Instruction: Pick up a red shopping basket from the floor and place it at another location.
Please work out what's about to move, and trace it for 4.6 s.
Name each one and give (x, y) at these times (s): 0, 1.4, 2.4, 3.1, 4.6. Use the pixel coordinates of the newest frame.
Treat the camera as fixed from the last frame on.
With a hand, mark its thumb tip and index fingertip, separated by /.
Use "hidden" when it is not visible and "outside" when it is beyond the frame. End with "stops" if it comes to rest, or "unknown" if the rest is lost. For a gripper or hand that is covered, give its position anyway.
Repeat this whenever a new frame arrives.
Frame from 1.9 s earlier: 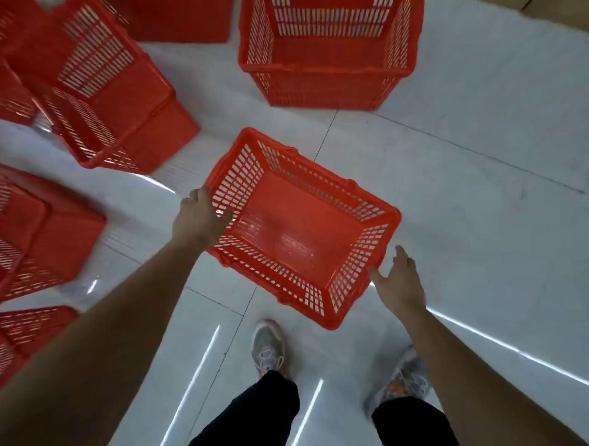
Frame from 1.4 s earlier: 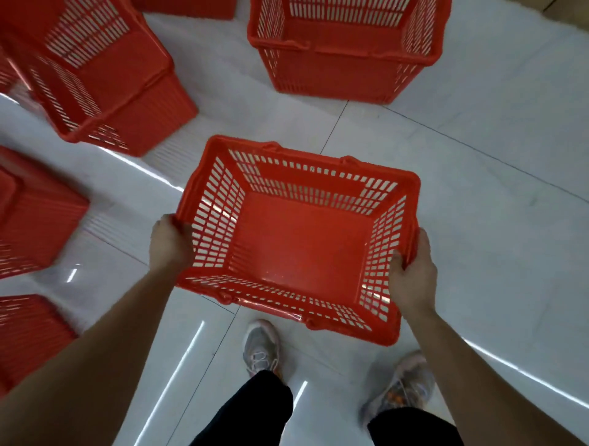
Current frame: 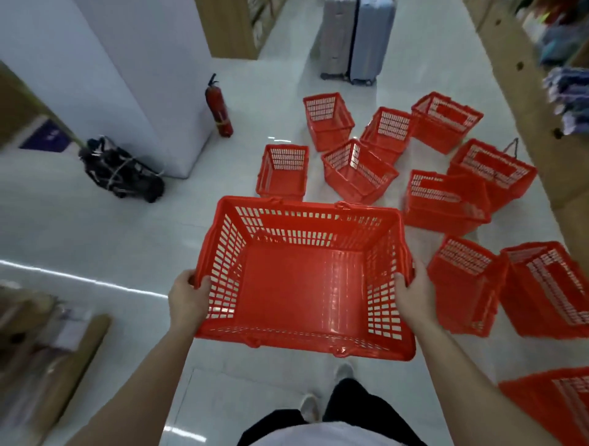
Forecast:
red shopping basket: (304, 276) (273, 258) (265, 266) (256, 155) (281, 141)
left hand: (206, 275)/(200, 273) (232, 249)/(230, 246) (225, 259)/(224, 253) (209, 172)/(204, 169) (275, 174)/(270, 178)
right hand: (398, 276)/(404, 256) (313, 277)/(322, 268) (299, 284)/(306, 277) (305, 158)/(308, 148) (286, 115)/(284, 115)

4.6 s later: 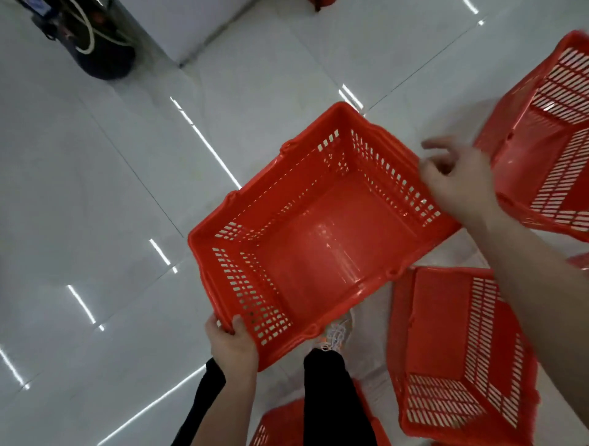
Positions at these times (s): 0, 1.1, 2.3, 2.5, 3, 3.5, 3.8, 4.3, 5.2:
red shopping basket: (327, 235) (310, 213) (330, 198) stops
left hand: (235, 316)/(219, 312) (254, 271)/(243, 260) unknown
right hand: (420, 163)/(420, 146) (386, 229)/(406, 201) unknown

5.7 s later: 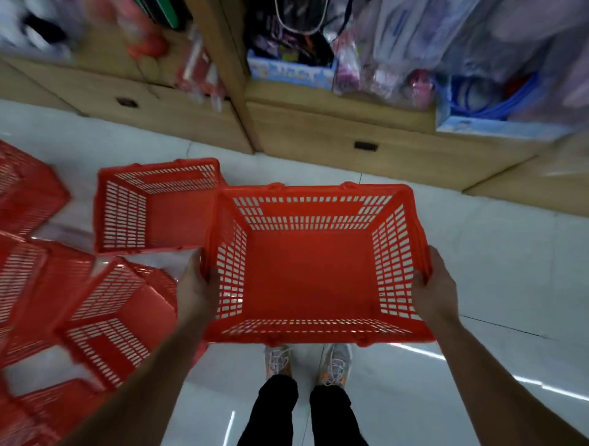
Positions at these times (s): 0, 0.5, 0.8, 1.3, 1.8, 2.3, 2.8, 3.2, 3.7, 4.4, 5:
red shopping basket: (315, 264) (72, 388) hidden hidden hidden hidden hidden outside outside outside outside
left hand: (216, 263)/(211, 248) outside unknown
right hand: (415, 265)/(420, 248) (427, 253)/(398, 124) unknown

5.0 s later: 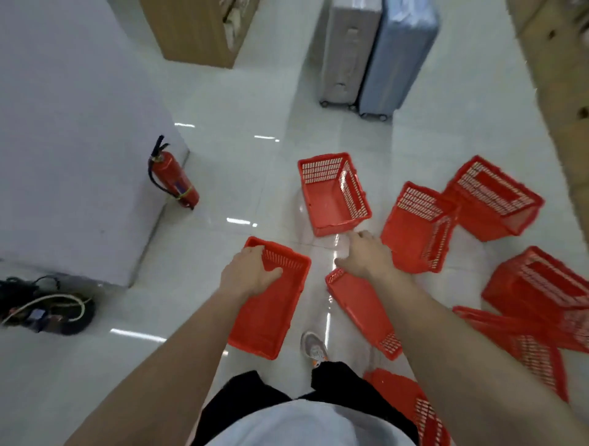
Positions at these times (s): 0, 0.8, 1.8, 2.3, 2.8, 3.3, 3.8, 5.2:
left hand: (282, 268)/(266, 250) outside outside outside outside outside outside outside
right hand: (336, 261)/(348, 236) outside outside outside outside outside outside outside

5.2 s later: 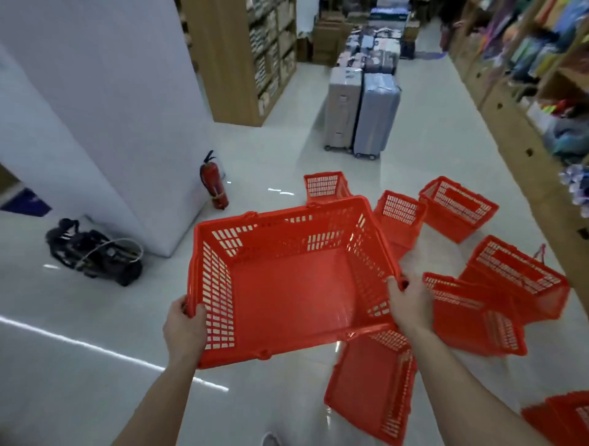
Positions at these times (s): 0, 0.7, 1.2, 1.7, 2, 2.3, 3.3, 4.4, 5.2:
red shopping basket: (294, 280) (255, 239) (268, 225) (268, 249) (270, 250) (273, 244) stops
left hand: (199, 303)/(189, 296) (183, 257)/(175, 256) (241, 249)/(234, 252) (259, 273)/(250, 273) (263, 261)/(248, 269) (264, 222)/(255, 226) (371, 241)/(379, 230) outside outside
right hand: (392, 278)/(394, 276) (318, 211)/(322, 210) (301, 186)/(303, 186) (293, 212)/(293, 210) (294, 227)/(299, 222) (298, 206)/(306, 202) (406, 299)/(445, 319) outside outside

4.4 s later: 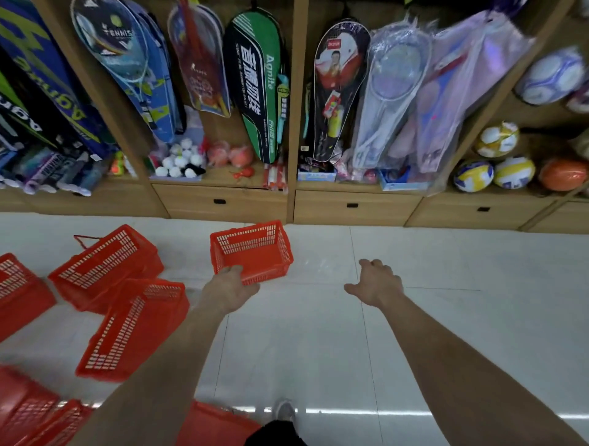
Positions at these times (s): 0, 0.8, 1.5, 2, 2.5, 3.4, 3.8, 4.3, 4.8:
red shopping basket: (251, 252) (251, 252) (253, 252) (244, 242) (215, 223) outside outside outside outside
left hand: (259, 284)/(247, 273) (230, 210)/(215, 210) (223, 254)/(213, 254) (203, 247)/(199, 244) (168, 260)/(150, 257) outside outside unknown
right hand: (346, 286)/(363, 265) (286, 203)/(294, 196) (279, 243)/(285, 236) (274, 223)/(276, 218) (246, 179)/(241, 172) (192, 421)/(155, 430) outside outside outside

